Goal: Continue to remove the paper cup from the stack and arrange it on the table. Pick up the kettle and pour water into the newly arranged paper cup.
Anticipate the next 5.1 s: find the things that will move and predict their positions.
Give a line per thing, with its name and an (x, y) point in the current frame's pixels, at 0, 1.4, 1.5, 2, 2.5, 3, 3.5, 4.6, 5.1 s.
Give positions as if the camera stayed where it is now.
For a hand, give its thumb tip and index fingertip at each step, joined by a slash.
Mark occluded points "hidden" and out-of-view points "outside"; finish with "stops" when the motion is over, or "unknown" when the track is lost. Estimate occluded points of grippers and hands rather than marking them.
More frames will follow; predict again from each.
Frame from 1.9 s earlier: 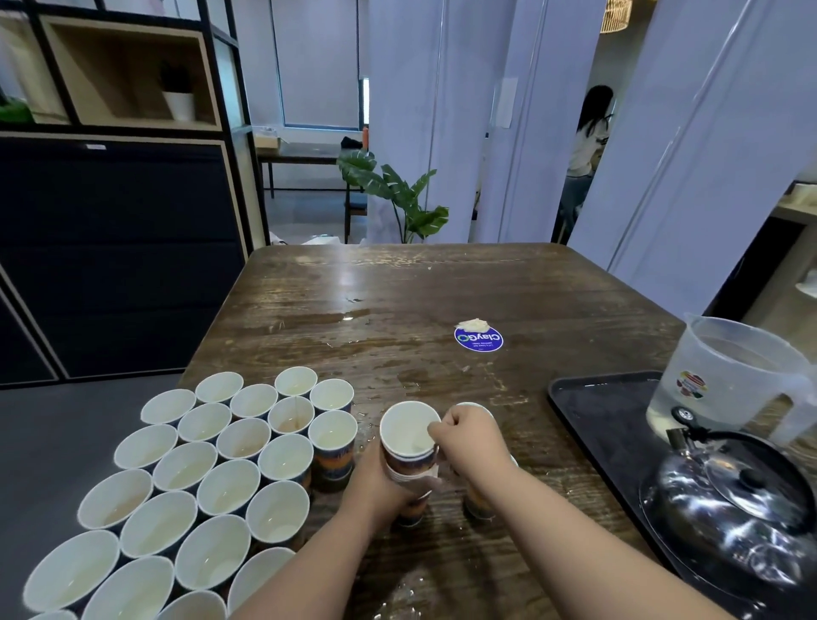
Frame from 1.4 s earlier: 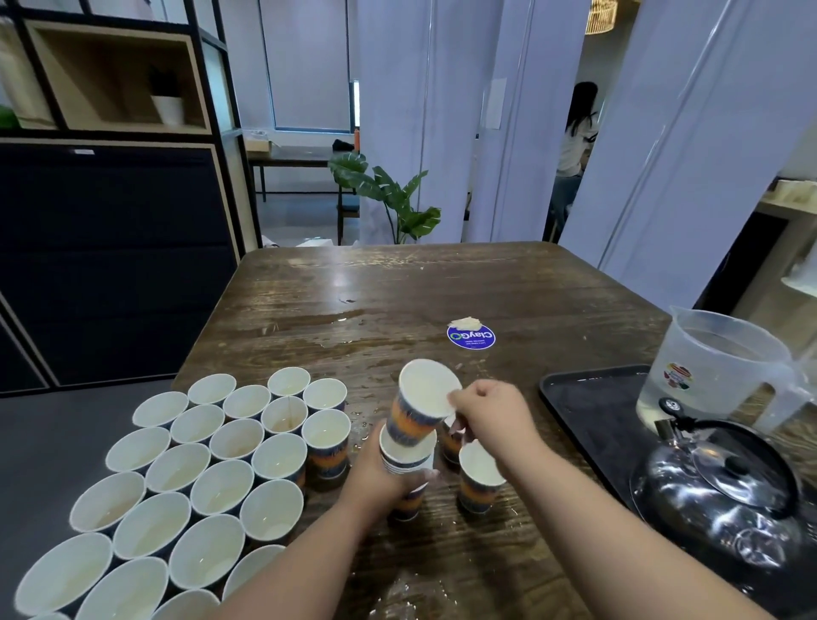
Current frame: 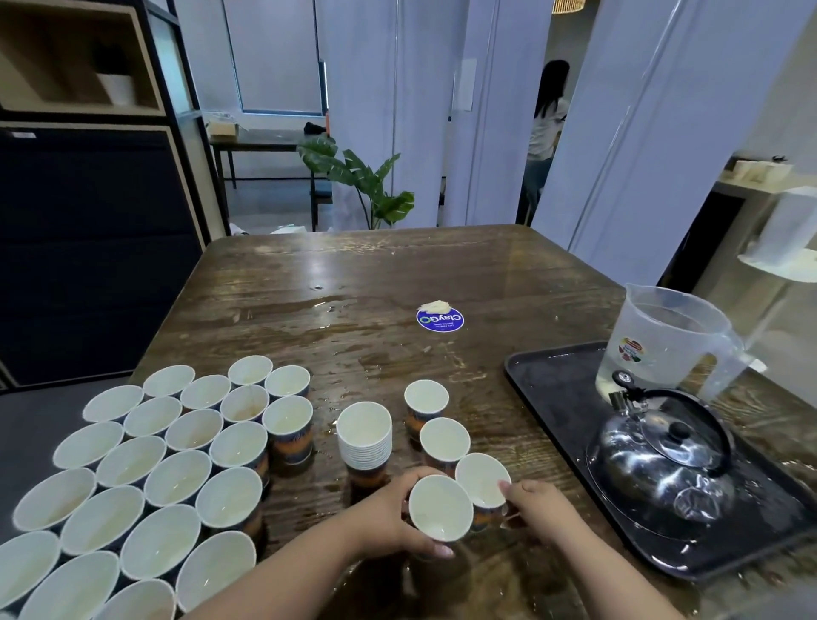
blue and orange paper cup: (483, 487) (464, 489) stops
blue and orange paper cup: (440, 511) (489, 552) (491, 551) stops
steel kettle with black handle: (664, 463) (664, 463) (664, 463) (656, 461) (656, 470) (665, 469) (614, 401) (518, 382) (525, 384)
left hand: (448, 553)/(446, 482) (518, 600)/(437, 485) (519, 604)/(434, 484) (492, 491)/(462, 444) (620, 410)/(619, 397) (676, 414)/(670, 380) (445, 367)/(411, 345) (404, 445)/(358, 404) (397, 451)/(355, 405)
right hand: (501, 488)/(509, 515) (501, 488)/(489, 491) (522, 471)/(517, 475) (672, 405)/(671, 397) (701, 413)/(704, 427) (712, 407)/(707, 437) (648, 327)/(659, 358) (471, 322)/(505, 333) (468, 319)/(506, 327)

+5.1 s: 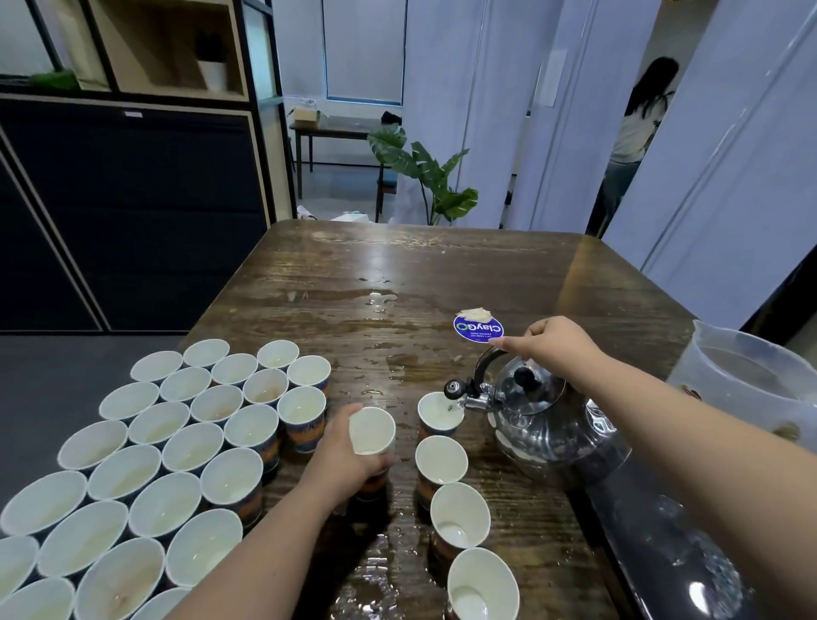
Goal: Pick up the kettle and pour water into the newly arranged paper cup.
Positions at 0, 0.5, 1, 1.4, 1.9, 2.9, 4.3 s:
steel kettle with black handle: (546, 419) (550, 427) (550, 456) (552, 455) (556, 458) (612, 525) (673, 587)
left hand: (397, 463)/(365, 408) (398, 462)/(362, 406) (397, 462)/(364, 405) (397, 463)/(363, 405) (403, 451)/(358, 385) (492, 441)/(505, 466) (531, 478)/(534, 527)
right hand: (490, 340)/(531, 356) (509, 340)/(549, 366) (491, 377)/(540, 393) (491, 378)/(544, 391) (501, 375)/(549, 397) (520, 424)/(588, 437) (555, 466)/(640, 478)

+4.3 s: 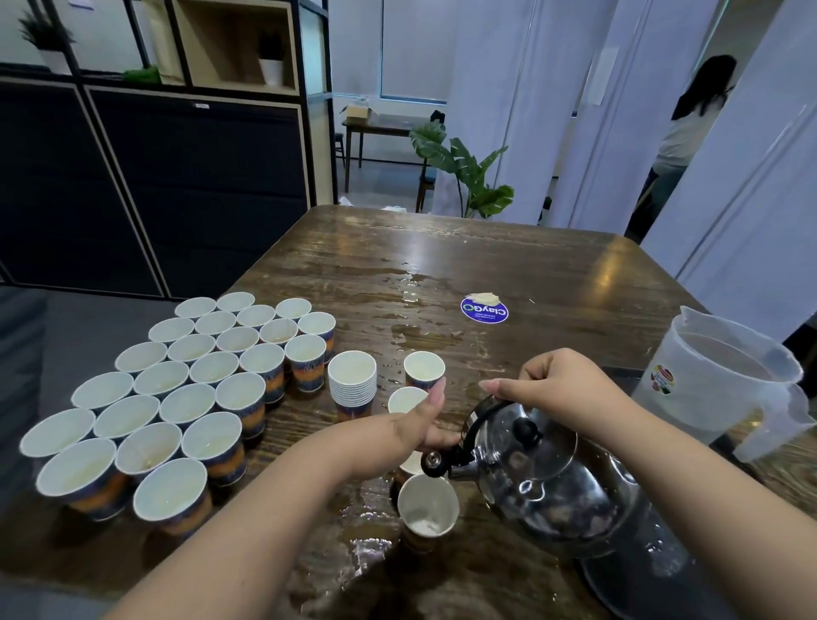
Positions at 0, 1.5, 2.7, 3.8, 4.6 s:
steel kettle with black handle: (549, 473) (555, 477) (612, 502) (631, 524) (655, 511)
left hand: (445, 378)/(465, 441) (463, 467)/(476, 467) (587, 464)/(594, 400) (671, 504)/(666, 434) (402, 462)/(416, 438)
right hand: (480, 385)/(548, 398) (466, 399)/(526, 415) (651, 414)/(696, 460) (737, 465)/(721, 497) (533, 458)/(544, 435)

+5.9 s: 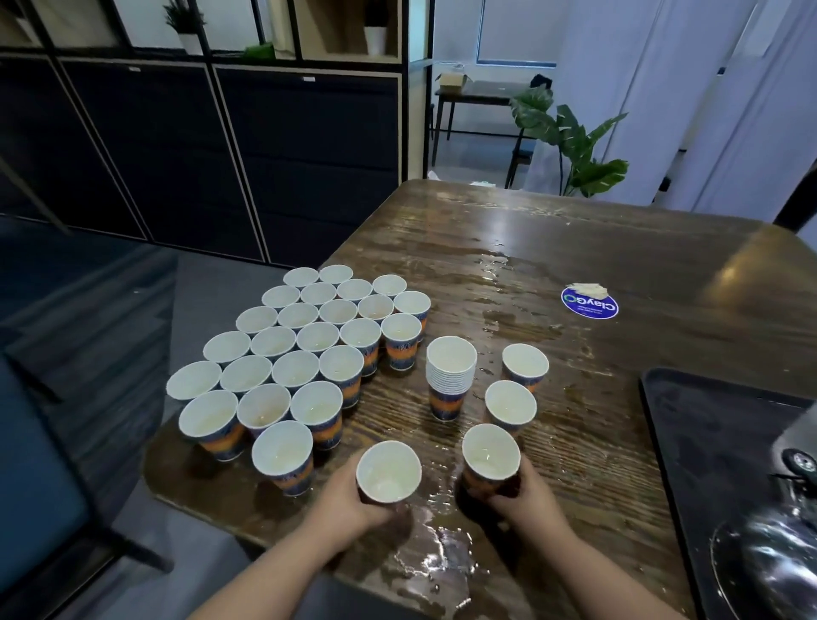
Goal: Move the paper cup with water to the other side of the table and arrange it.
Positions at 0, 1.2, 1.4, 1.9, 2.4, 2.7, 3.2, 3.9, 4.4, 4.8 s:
blue and orange paper cup: (523, 368) (523, 368) (523, 368) (523, 368) (523, 368) (523, 368) (523, 368) (522, 365) (529, 383) (483, 448)
blue and orange paper cup: (509, 408) (509, 408) (509, 408) (509, 408) (509, 408) (509, 408) (509, 408) (508, 408) (473, 428) (398, 470)
blue and orange paper cup: (489, 461) (393, 388) (389, 381) (385, 363) stops
blue and orange paper cup: (388, 477) (359, 425) (361, 418) (364, 400) stops
left hand: (402, 515)/(388, 457) (382, 462)/(371, 439) (382, 455)/(368, 429) (389, 433)/(376, 418) (389, 423)/(373, 413) (395, 454)/(390, 445) (491, 458)/(464, 413) (537, 440)/(502, 404) (496, 465)/(472, 418) (426, 511)/(400, 463)
right hand: (478, 504)/(491, 454) (401, 421)/(408, 403) (402, 413)/(402, 390) (400, 375)/(385, 383) (393, 374)/(389, 367) (400, 410)/(405, 398) (533, 454)/(535, 443) (517, 389)/(525, 327) (514, 395)/(543, 370) (469, 463)/(489, 419)

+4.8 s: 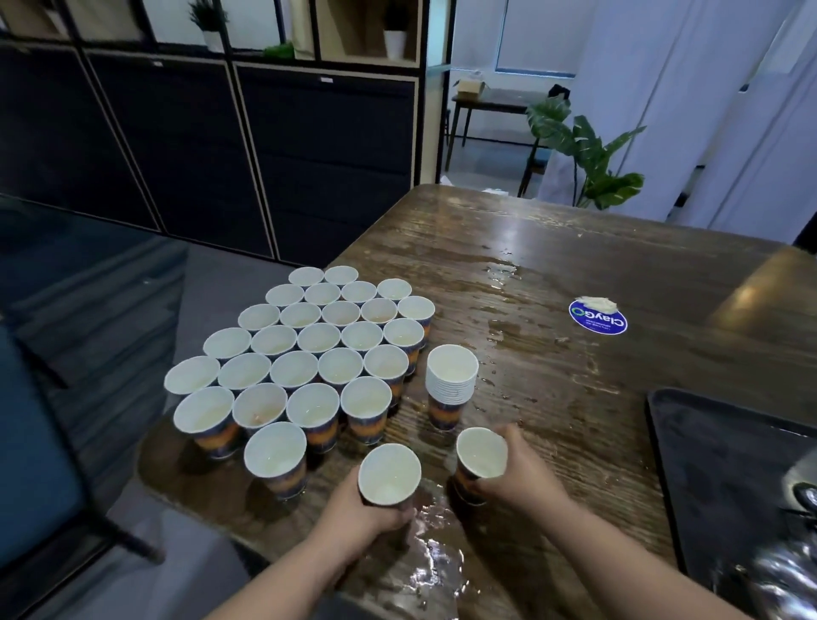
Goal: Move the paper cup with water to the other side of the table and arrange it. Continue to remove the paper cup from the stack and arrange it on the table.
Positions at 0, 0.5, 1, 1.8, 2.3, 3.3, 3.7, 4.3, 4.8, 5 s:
blue and orange paper cup: (479, 463) (398, 458) (351, 448) (332, 439) stops
blue and orange paper cup: (389, 479) (327, 488) (317, 504) (344, 509) (370, 492) (385, 440) (388, 428) stops
stack of paper cups: (449, 385) (449, 385) (449, 385) (449, 385) (449, 385) (449, 385) (447, 384) (460, 409) (489, 409) (494, 411)
left hand: (416, 524)/(393, 471) (351, 532)/(333, 468) (332, 556)/(328, 487) (356, 558)/(361, 505) (367, 558)/(379, 501) (355, 526)/(356, 494) (369, 473)/(377, 454) (423, 436)/(418, 381) (493, 462)/(492, 354) (500, 460)/(508, 378)
right hand: (463, 477)/(487, 432) (387, 488)/(416, 442) (361, 490)/(368, 444) (383, 461)/(370, 460) (346, 535)/(388, 471) (374, 472)/(404, 429) (441, 389)/(455, 365) (454, 393)/(466, 389) (463, 415)/(480, 431) (469, 414)/(487, 435)

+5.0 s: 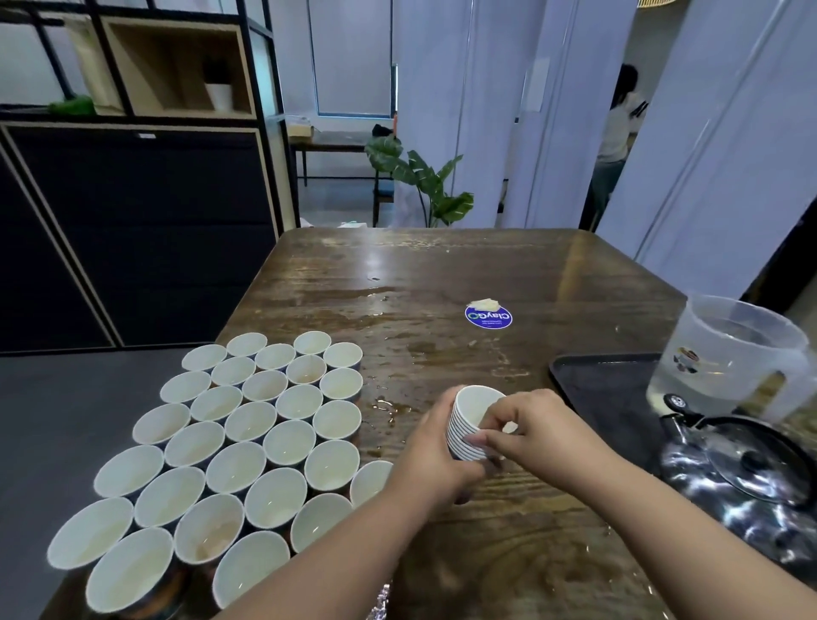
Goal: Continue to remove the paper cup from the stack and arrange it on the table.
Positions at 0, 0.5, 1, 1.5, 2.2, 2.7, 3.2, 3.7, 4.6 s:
stack of paper cups: (474, 426) (462, 401) (454, 394) (454, 399) (454, 399) (454, 399) (453, 401) (442, 384) (464, 391)
blue and orange paper cup: (480, 408) (517, 329) (534, 386) (525, 414) (511, 424) (497, 433) stops
blue and orange paper cup: hidden (512, 354) (530, 407) (523, 442) (516, 491) (522, 485) stops
blue and orange paper cup: hidden hidden hidden hidden hidden hidden (450, 387) (463, 329) (513, 256)
blue and orange paper cup: hidden hidden hidden hidden hidden hidden hidden (450, 346) (467, 327)
left hand: (504, 467)/(480, 392) (488, 424)/(455, 371) (491, 408)/(440, 353) (532, 469)/(529, 411) (534, 537)/(512, 463) (449, 464)/(470, 452) (481, 407)/(440, 363) (471, 391)/(438, 363) (500, 346)/(459, 312)
right hand: (465, 437)/(489, 449) (519, 337)/(528, 346) (527, 399)/(540, 410) (520, 419)/(528, 438) (518, 436)/(508, 430) (501, 385)/(499, 388) (467, 375)/(474, 376) (482, 320)/(496, 327) (548, 253)/(551, 261)

